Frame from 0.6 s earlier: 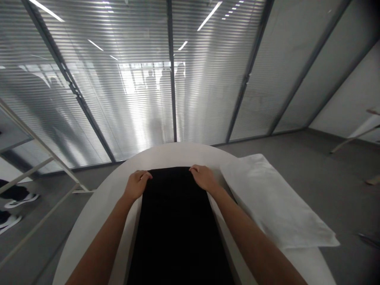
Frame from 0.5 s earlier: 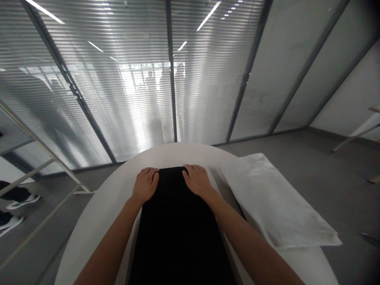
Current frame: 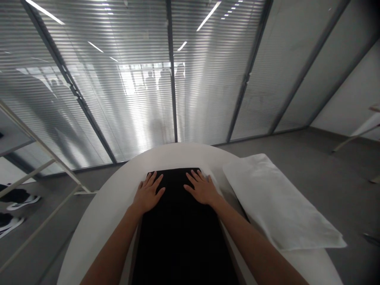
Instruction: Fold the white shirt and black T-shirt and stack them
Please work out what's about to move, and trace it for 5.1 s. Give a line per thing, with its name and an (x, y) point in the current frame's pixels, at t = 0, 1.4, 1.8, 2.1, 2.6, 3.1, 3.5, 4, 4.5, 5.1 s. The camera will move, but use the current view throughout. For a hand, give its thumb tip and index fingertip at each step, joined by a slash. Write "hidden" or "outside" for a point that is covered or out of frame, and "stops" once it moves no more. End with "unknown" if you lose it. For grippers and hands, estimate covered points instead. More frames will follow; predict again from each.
black T-shirt: (179, 230) (180, 224) (179, 221) (180, 221) (180, 223) (178, 224) (178, 225) (178, 225) (179, 233) (181, 240)
left hand: (164, 188)/(162, 175) (146, 171)/(144, 171) (150, 172)/(148, 173) (151, 174)/(148, 176) (154, 170)/(152, 168) (148, 164)/(148, 160) (148, 163)/(148, 161) (144, 162)/(145, 158) (137, 179)/(146, 171) (150, 184)/(150, 190)
right hand: (185, 185)/(187, 173) (199, 168)/(198, 165) (198, 168)/(199, 168) (195, 170)/(197, 170) (194, 165)/(192, 162) (196, 170)/(195, 163) (196, 162)/(195, 156) (198, 159)/(197, 155) (204, 173)/(202, 168) (203, 186)/(201, 189)

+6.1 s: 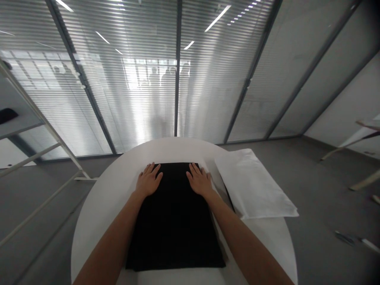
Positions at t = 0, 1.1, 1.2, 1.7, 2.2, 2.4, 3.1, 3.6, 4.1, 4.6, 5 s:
black T-shirt: (175, 217) (174, 218) (175, 218) (176, 216) (176, 205) (176, 190) (176, 200) (176, 202) stops
left hand: (162, 173)/(160, 165) (149, 166)/(149, 169) (150, 166)/(150, 167) (153, 164)/(151, 167) (155, 161)/(153, 159) (152, 158)/(150, 154) (144, 185)/(150, 178) (142, 207)/(144, 209) (145, 180)/(145, 187) (149, 184)/(146, 180) (161, 202)/(159, 186)
right hand: (186, 173)/(189, 164) (196, 168)/(197, 169) (196, 167)/(197, 167) (196, 163)/(197, 161) (200, 157)/(198, 157) (203, 156)/(201, 156) (208, 186)/(210, 189) (209, 187)/(209, 193) (202, 172)/(201, 183) (201, 176)/(202, 173) (192, 195)/(192, 181)

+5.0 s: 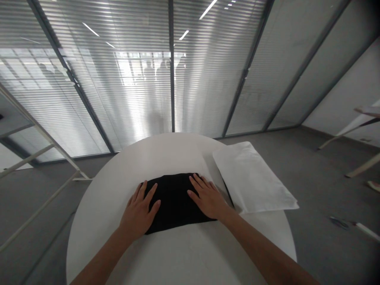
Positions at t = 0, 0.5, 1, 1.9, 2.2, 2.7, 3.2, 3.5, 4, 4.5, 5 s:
black T-shirt: (175, 203) (174, 205) (173, 203) (172, 200) (174, 195) (250, 149) (252, 170) stops
left hand: (158, 202)/(155, 185) (167, 182)/(167, 174) (160, 182)/(155, 182) (146, 182)/(149, 174) (140, 177)/(141, 174) (137, 182)/(139, 176) (137, 182)/(139, 176) (150, 199)/(149, 188) (159, 214)/(159, 198) stops
right hand: (189, 192)/(190, 178) (176, 185)/(175, 174) (189, 182)/(193, 176) (200, 187)/(193, 174) (194, 175)/(192, 167) (282, 147)/(285, 141) (291, 190)/(305, 181) (212, 205)/(207, 187) (199, 216)/(196, 196) stops

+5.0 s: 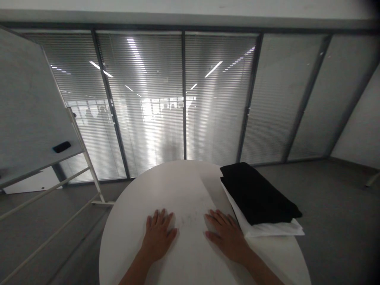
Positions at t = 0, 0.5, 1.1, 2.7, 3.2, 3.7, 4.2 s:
black T-shirt: (258, 195) (258, 195) (251, 192) (162, 176) (133, 193) (137, 206) (140, 216)
white shirt: (267, 229) (267, 229) (267, 229) (267, 229) (267, 229) (267, 229) (253, 202)
left hand: (173, 229)/(172, 214) (173, 230)/(172, 215) (172, 230)/(172, 216) (149, 115)/(151, 116) (161, 163)/(158, 167) unknown
right hand: (208, 233)/(206, 216) (207, 233)/(205, 216) (254, 194)/(257, 193) (199, 188)/(197, 183) (206, 205)/(205, 208) (206, 210)/(206, 212) (242, 184)/(244, 182)

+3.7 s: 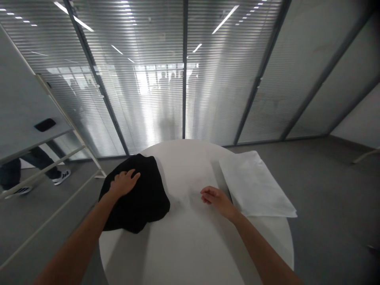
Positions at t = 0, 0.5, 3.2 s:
black T-shirt: (131, 191) (136, 197) (157, 212)
white shirt: (255, 184) (253, 187) (138, 201)
right hand: (202, 194)/(202, 195) (243, 169)/(245, 166) (229, 190)/(228, 196)

